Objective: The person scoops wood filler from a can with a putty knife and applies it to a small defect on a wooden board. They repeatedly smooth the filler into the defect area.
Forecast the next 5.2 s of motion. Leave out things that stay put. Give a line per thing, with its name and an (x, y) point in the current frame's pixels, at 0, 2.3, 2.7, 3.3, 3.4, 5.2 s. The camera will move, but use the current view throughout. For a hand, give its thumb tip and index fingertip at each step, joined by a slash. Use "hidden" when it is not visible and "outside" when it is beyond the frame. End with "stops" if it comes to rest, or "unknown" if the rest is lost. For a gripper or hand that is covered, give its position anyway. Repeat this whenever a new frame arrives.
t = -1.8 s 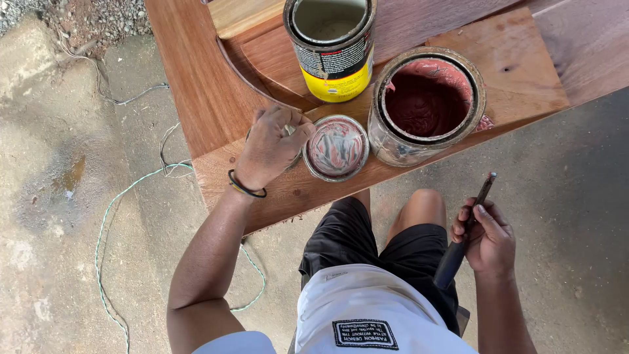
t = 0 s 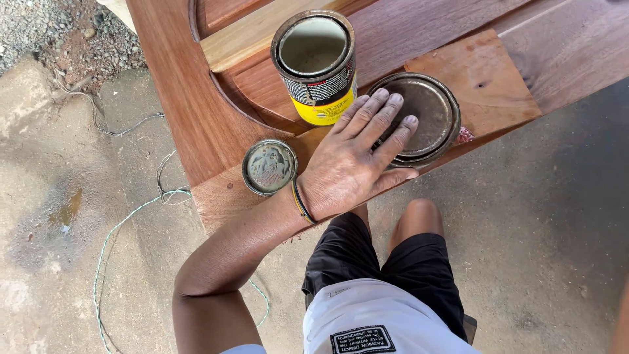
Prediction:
dark-handled putty knife: hidden (491, 98) (459, 87) (431, 60) (393, 90) (626, 293)
bare metal can of red filler: (408, 126) (402, 123) (407, 119) (415, 120) (411, 121) outside
large metal can lid: (413, 117) (407, 112) (410, 112) (420, 114) (417, 114) outside
left hand: (418, 175)/(414, 121) (389, 117)/(392, 67) (401, 167)/(381, 66) (408, 175)/(387, 79) (409, 175)/(387, 79) outside

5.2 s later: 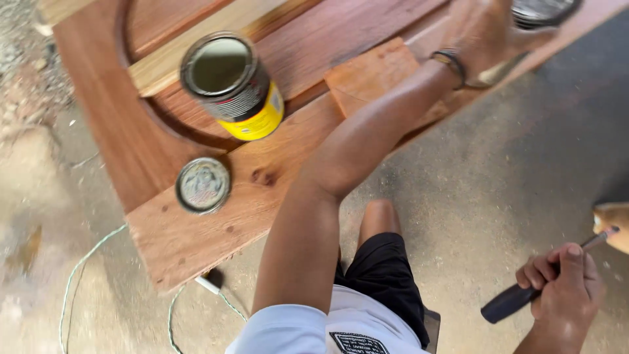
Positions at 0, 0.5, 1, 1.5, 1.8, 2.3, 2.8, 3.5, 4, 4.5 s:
dark-handled putty knife: (545, 278) (510, 274) (479, 230) (469, 230) (430, 208) (456, 188) (456, 188) (455, 197) (394, 196) (405, 212)
yellow-labelled can: (233, 87) (233, 87) (230, 87) (309, 167) (315, 166) (328, 168) (329, 170) (331, 169) (330, 168) (323, 167)
bare metal can of red filler: (516, 34) (468, 65) stops
left hand: (559, 33)/(522, 6) (278, 93)/(223, 4) (265, 111)/(185, 41) (338, 195)/(315, 172) (338, 205)/(315, 176) (354, 209)/(342, 172) (355, 214)/(340, 178) (359, 212)/(343, 187) (357, 210)/(323, 176) (346, 211)/(307, 169)
right hand: (572, 243)/(552, 262) (547, 217)/(531, 238) (497, 216)/(469, 200) (469, 234)/(451, 208) (448, 223)/(435, 198) (381, 171)/(383, 172) (375, 175)/(371, 179) (378, 195)/(367, 195) (379, 201)/(368, 174) (391, 208)/(381, 182)

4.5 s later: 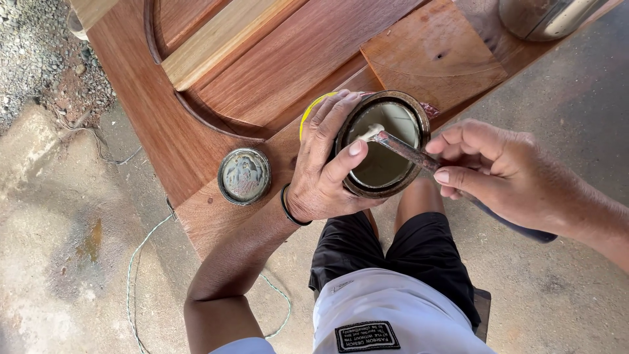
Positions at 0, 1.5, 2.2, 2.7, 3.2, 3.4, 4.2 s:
dark-handled putty knife: (460, 185) (466, 197) (467, 198) (490, 185) (490, 163) (455, 144) (498, 125)
yellow-labelled can: (371, 143) (375, 141) (375, 141) (368, 129) (338, 113) (349, 114) (321, 112)
left hand: (398, 188)/(361, 145) (402, 189)/(365, 139) (403, 191)/(365, 140) (385, 183)/(327, 111) (368, 159)/(276, 83) (373, 165)/(287, 88) (344, 150)/(251, 82)
right hand: (444, 182)/(431, 155) (442, 177)/(424, 164) (434, 196)/(432, 170) (479, 173)/(458, 160) (456, 147)/(450, 137) (410, 133)/(410, 122) (475, 121)/(471, 134)

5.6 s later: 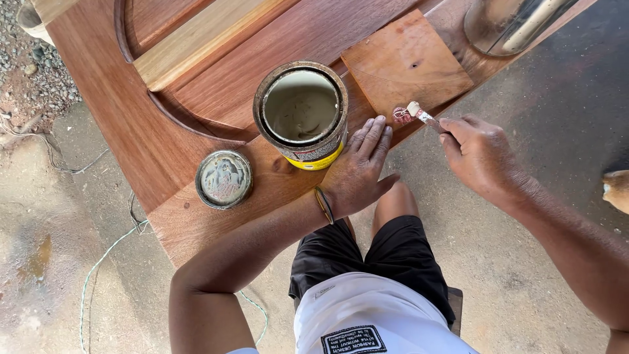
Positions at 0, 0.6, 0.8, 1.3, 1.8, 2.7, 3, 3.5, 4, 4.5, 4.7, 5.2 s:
dark-handled putty knife: (436, 125) (429, 125) (431, 126) (465, 139) (462, 137) (458, 135) (469, 144) (484, 161) (500, 146) (481, 161) (461, 160) (431, 151)
small square wooden board: (407, 67) (407, 67) (420, 72) (443, 76) (442, 75) (438, 77) (436, 78) (436, 77) (435, 77) (436, 77) (435, 76) (430, 77)
left hand: (399, 176)/(390, 128) (390, 103)/(359, 71) (388, 41)/(348, 34) (408, 66)/(379, 46) (409, 68)/(380, 49) (408, 70)/(378, 49) (407, 69)/(378, 48) (407, 70)/(379, 49) (408, 69)/(378, 49) (410, 69)/(391, 44) stops
right hand: (446, 137)/(439, 123) (439, 143)/(439, 136) (441, 142)/(441, 138) (473, 150)/(466, 139) (471, 159)/(466, 136) (471, 159)/(462, 140) (471, 166)/(465, 137) (476, 170)/(467, 142) (491, 157)/(478, 130) (473, 161)/(475, 137) (455, 167)/(461, 149) (428, 162)/(432, 154)

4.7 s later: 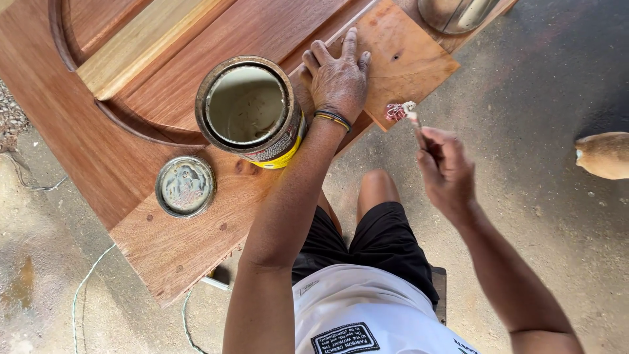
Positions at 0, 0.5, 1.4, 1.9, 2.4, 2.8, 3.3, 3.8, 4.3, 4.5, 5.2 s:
dark-handled putty knife: (425, 146) (396, 138) (397, 139) (431, 164) (459, 149) (392, 144) (421, 130) (427, 127) (408, 134) (366, 125) (417, 139)
yellow-labelled can: (250, 111) (250, 111) (250, 111) (250, 111) (260, 110) (293, 131) (293, 143) (300, 137) (305, 131) (304, 131) (302, 143)
left hand: (367, 55)/(351, 31) (363, 56)/(347, 32) (363, 57)/(346, 33) (381, 61)/(365, 30) (290, 149)/(157, 84) (319, 173)/(227, 141) (331, 184)/(247, 177) (339, 174)/(270, 164) (350, 164)/(279, 150) (343, 160)/(255, 147) (331, 176)/(261, 179)
right hand: (420, 153)/(424, 134) (395, 150)/(397, 141) (398, 152)/(397, 144) (432, 154)/(439, 142) (478, 145)/(470, 134) (408, 154)/(396, 131) (343, 140)/(334, 138) (337, 143)/(320, 132) (339, 137)/(358, 134) (360, 130)/(389, 134) (342, 163)/(339, 164)

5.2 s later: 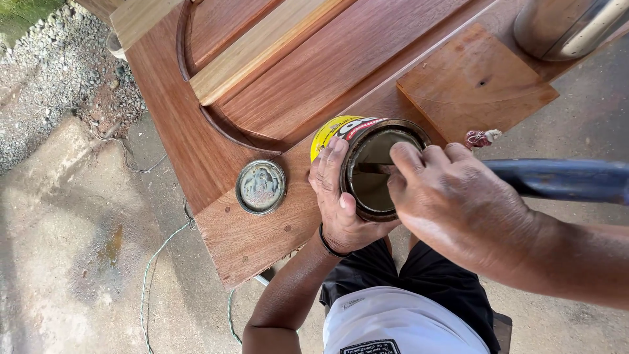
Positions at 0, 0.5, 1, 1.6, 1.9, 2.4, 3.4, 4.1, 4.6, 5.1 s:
dark-handled putty knife: (501, 177) (493, 180) (482, 184) (507, 173) (480, 166) (495, 181) (455, 197) (565, 193) (517, 207) (504, 194)
yellow-labelled can: (375, 165) (379, 166) (377, 163) (373, 167) (373, 168) (381, 168) (364, 145) (329, 137) stops
left hand: (403, 202)/(344, 198) (410, 206)/(359, 206) (420, 191)/(349, 196) (405, 202)/(345, 202) (391, 202)/(344, 202) (417, 200)/(363, 205) (402, 178)/(301, 147) (371, 177)/(277, 164) (451, 167)/(457, 86) (468, 151)/(455, 85)
right hand: (415, 190)/(412, 191) (411, 199)/(395, 193) (433, 183)/(427, 175) (423, 190)/(419, 184) (393, 190)/(400, 193) (417, 194)/(395, 183) (418, 183)/(408, 165) (550, 169)/(536, 146) (513, 190)/(509, 177) (498, 178)/(501, 163)

